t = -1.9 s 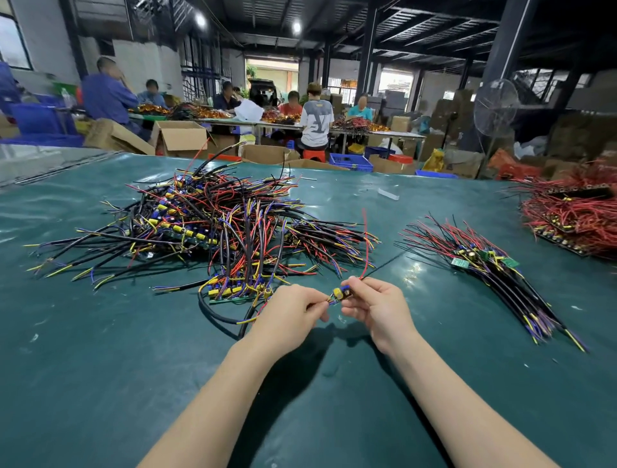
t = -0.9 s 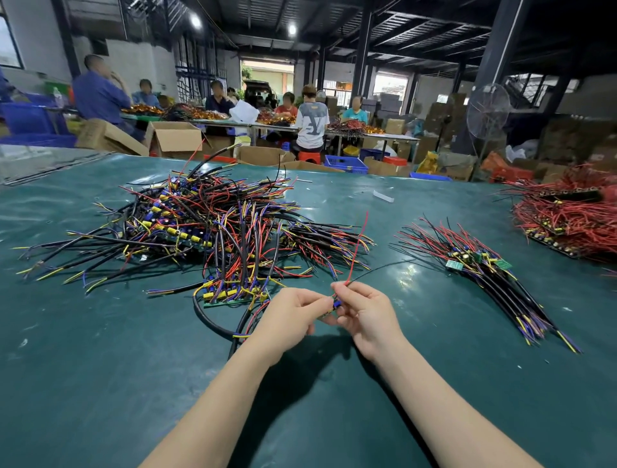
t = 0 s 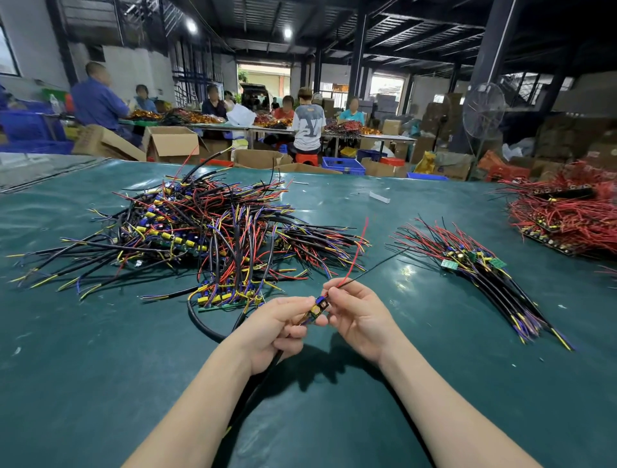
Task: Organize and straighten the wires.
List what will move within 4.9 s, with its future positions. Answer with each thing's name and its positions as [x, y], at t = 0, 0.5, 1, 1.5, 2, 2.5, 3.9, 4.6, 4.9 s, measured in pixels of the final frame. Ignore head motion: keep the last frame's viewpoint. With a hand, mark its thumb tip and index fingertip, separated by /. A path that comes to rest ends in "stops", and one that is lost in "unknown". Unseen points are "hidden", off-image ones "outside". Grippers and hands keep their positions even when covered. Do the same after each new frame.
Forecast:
wire assembly with small circuit board: [319, 306] [323, 317] [322, 316] [324, 319] [328, 326] [315, 311] [204, 263] [197, 270] [168, 271]
left hand: [318, 303]/[324, 311] [321, 310]/[330, 316] [318, 311]/[333, 301] [318, 314]/[332, 303] [325, 321]/[339, 320] [313, 305]/[322, 306] [201, 258]/[209, 250] [191, 259]/[203, 262] [159, 257]/[167, 258]
right hand: [325, 293]/[321, 291] [341, 284]/[340, 287] [354, 277]/[351, 278] [388, 263]/[382, 270] [390, 272]/[386, 277] [322, 284]/[317, 292] [279, 328]/[291, 349] [298, 325]/[308, 342] [336, 271]/[347, 298]

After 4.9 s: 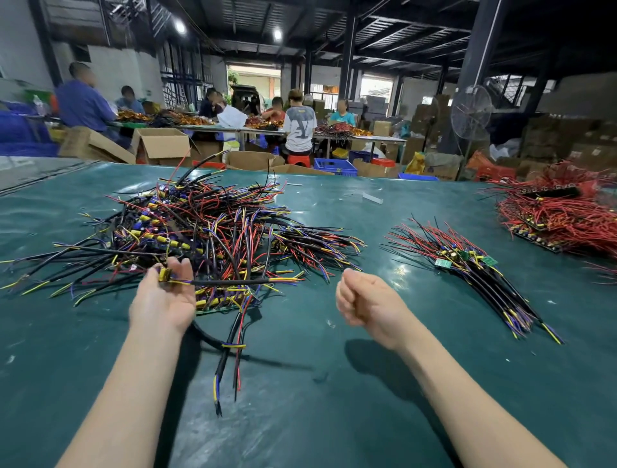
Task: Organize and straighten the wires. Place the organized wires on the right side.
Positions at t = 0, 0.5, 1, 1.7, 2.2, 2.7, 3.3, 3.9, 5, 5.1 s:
wire assembly with small circuit board: [166, 275] [210, 264] [200, 275] [275, 300] [275, 285] [261, 294] [290, 300] [474, 259] hidden hidden
wire assembly with small circuit board: [234, 338] [234, 338] [234, 338] [234, 338] [234, 338] [234, 338] [234, 338] [234, 338] [297, 304] [282, 312]
left hand: [156, 261]/[164, 261] [195, 248]/[202, 252] [185, 267]/[195, 266] [230, 274]/[234, 280] [267, 280]/[272, 277] [205, 265]/[205, 267] [121, 268]/[142, 266] [140, 282]/[167, 277] [290, 299]/[287, 317] [287, 294]/[290, 306]
right hand: [335, 272]/[347, 299] [302, 314]/[292, 333] [301, 305]/[328, 325] [307, 313]/[301, 307] [307, 310]/[302, 310] [301, 316]/[295, 313] [333, 310]/[324, 304] [489, 272]/[485, 269] [291, 308]/[278, 296] [292, 304]/[282, 295]

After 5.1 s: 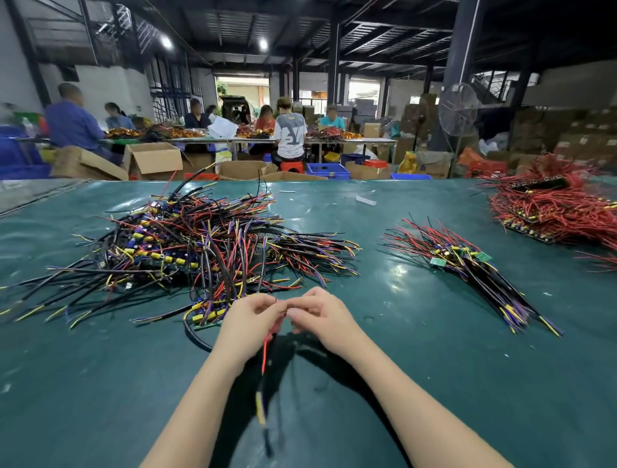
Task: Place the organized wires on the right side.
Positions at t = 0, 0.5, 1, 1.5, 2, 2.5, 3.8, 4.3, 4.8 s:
wire assembly with small circuit board: [277, 323] [287, 318] [292, 307] [295, 315] [290, 316] [296, 320] [292, 335] [291, 327] [301, 340]
left hand: [283, 304]/[287, 316] [287, 306]/[286, 311] [302, 308]/[301, 302] [282, 335]/[294, 317] [271, 340]/[286, 317] [300, 309]/[309, 305] [301, 321]/[312, 318] [301, 308]/[308, 310] [312, 322]/[318, 324]
right hand: [289, 313]/[278, 305] [295, 315]/[298, 311] [295, 305]/[298, 302] [301, 301]/[303, 306] [302, 295]/[301, 308] [307, 296]/[302, 293] [368, 272]/[372, 274] [296, 305]/[294, 306] [341, 280]/[344, 277]

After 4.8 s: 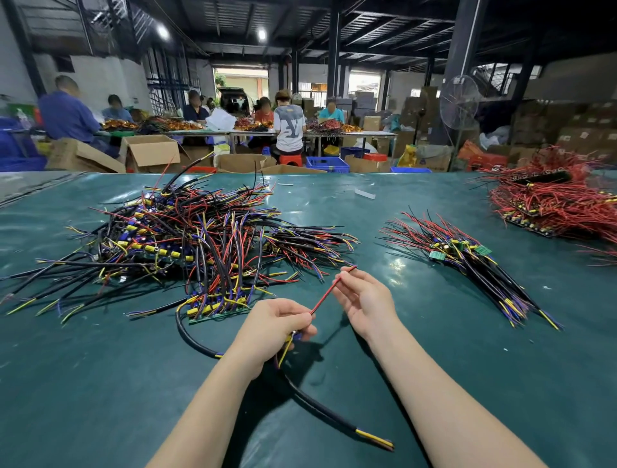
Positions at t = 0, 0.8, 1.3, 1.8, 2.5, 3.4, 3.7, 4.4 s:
wire assembly with small circuit board: [297, 334] [287, 324] [295, 332] [269, 315] [269, 300] [268, 292] [251, 284] [237, 280]
left hand: [309, 315]/[314, 317] [299, 303]/[304, 305] [309, 312]/[310, 318] [264, 287]/[267, 291] [272, 302]/[279, 289] [266, 283]/[263, 281] [262, 281]/[243, 269] [247, 277]/[245, 275]
right hand: [338, 273]/[342, 270] [327, 266]/[319, 277] [326, 277]/[330, 275] [274, 297]/[286, 305] [281, 315]/[275, 328] [293, 300]/[291, 317] [277, 302]/[272, 318] [261, 314]/[255, 320]

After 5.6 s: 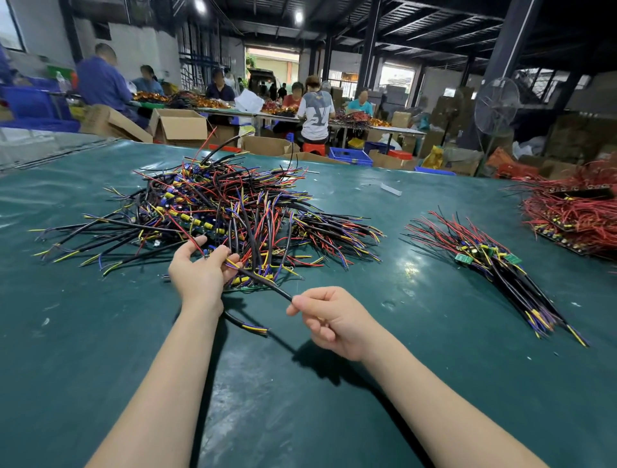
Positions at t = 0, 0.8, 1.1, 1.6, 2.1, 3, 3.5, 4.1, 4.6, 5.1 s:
wire assembly with small circuit board: [218, 257] [219, 259] [251, 245] [322, 297] [333, 287] [328, 274] [338, 284] [349, 312] [300, 244] [260, 253]
left hand: [223, 247]/[205, 238] [228, 249]/[211, 242] [261, 246]/[270, 248] [323, 300]/[322, 315] [332, 288]/[324, 303] [323, 276]/[323, 294] [335, 291]/[332, 299] [348, 323]/[341, 329] [306, 257]/[308, 264] [279, 245]/[271, 251]
right hand: [289, 299]/[288, 314] [283, 336]/[273, 340] [291, 307]/[298, 323] [317, 282]/[314, 289] [338, 268]/[333, 275] [400, 253]/[363, 265] [336, 276]/[340, 274] [384, 274]/[387, 273] [392, 255]/[383, 267] [291, 290]/[298, 309]

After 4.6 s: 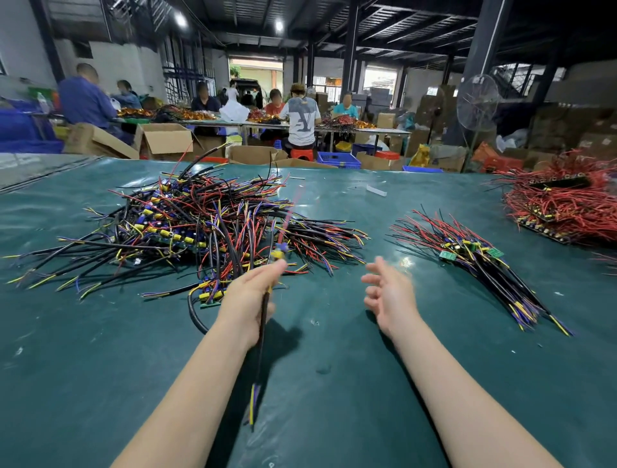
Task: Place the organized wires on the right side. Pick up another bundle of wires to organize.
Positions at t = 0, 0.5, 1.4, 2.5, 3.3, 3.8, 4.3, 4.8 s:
wire assembly with small circuit board: [279, 253] [237, 265] [202, 269] [473, 201] hidden hidden hidden hidden
strip of joined circuit boards with wires: [217, 291] [217, 291] [217, 291] [217, 291] [232, 275] [237, 287] [277, 308] [302, 295]
left hand: [285, 266]/[287, 273] [257, 255]/[250, 262] [224, 262]/[210, 267] [292, 269]/[301, 285] [255, 287]/[254, 261] [287, 273]/[292, 278] [236, 281]/[226, 275] [289, 285]/[289, 280]
right hand: [374, 257]/[365, 269] [271, 300]/[278, 320] [309, 332]/[319, 338] [483, 232]/[483, 236] [319, 292]/[306, 288] [305, 300]/[299, 296] [298, 310]/[298, 282] [314, 279]/[311, 281]

